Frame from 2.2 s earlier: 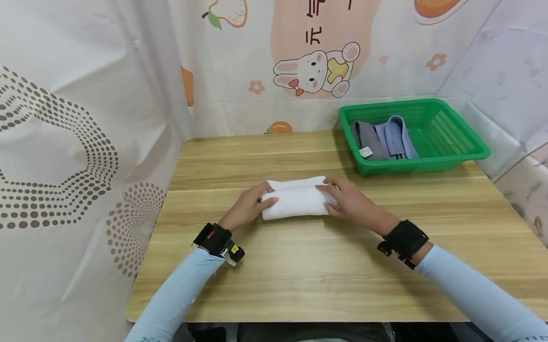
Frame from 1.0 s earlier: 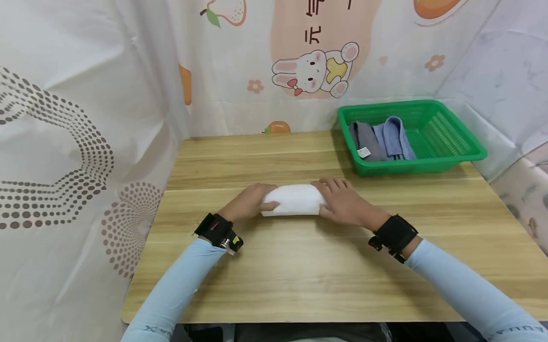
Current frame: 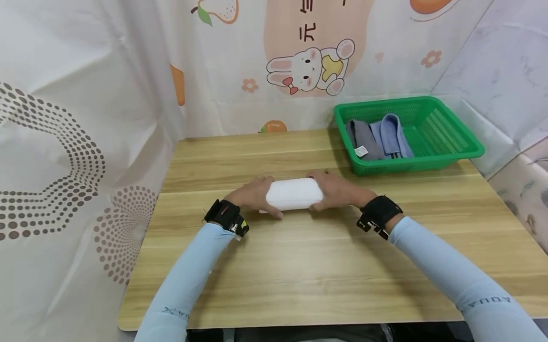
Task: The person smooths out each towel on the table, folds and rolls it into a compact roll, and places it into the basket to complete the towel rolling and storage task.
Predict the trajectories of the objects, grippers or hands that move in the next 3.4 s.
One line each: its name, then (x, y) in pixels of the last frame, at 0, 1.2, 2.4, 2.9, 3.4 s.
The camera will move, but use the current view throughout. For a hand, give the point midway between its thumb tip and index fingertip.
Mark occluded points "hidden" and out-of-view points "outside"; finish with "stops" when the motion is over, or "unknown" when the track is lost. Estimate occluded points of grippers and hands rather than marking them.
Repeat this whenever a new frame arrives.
white towel: (294, 194) (292, 192) (294, 195) (289, 195) (313, 165)
left hand: (283, 202) (286, 198) (289, 200) (273, 199) (294, 193)
right hand: (315, 194) (312, 190) (312, 197) (314, 195) (340, 172)

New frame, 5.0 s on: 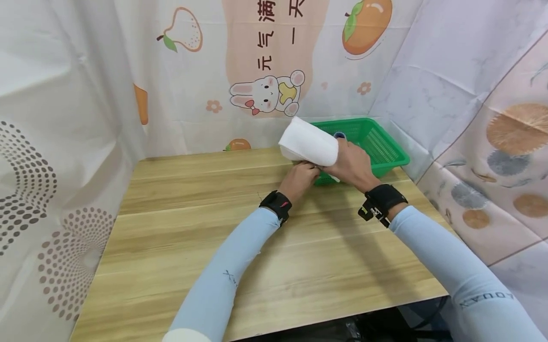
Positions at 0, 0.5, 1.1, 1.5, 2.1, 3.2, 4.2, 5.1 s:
white towel: (310, 143) (315, 141) (326, 135) (334, 131) (345, 129) (358, 126) (369, 125) (372, 125)
right hand: (334, 157) (340, 155) (350, 149) (358, 145) (369, 141) (376, 140) (386, 139) (391, 138)

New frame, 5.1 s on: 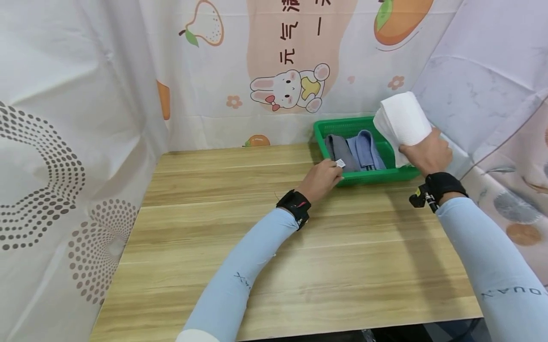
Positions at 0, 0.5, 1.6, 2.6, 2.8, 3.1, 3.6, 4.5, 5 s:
white towel: (403, 123) (404, 124) (400, 131) (394, 136) (394, 137) (394, 138) (392, 140) (389, 142) (387, 144)
right hand: (425, 138) (425, 138) (421, 144) (416, 146) (415, 147) (414, 148) (412, 149) (408, 151) (406, 152)

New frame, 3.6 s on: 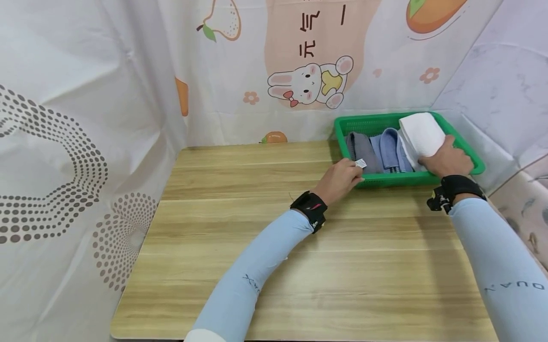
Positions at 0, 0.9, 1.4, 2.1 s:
right hand: (445, 150) (440, 152) (437, 153) (433, 148)

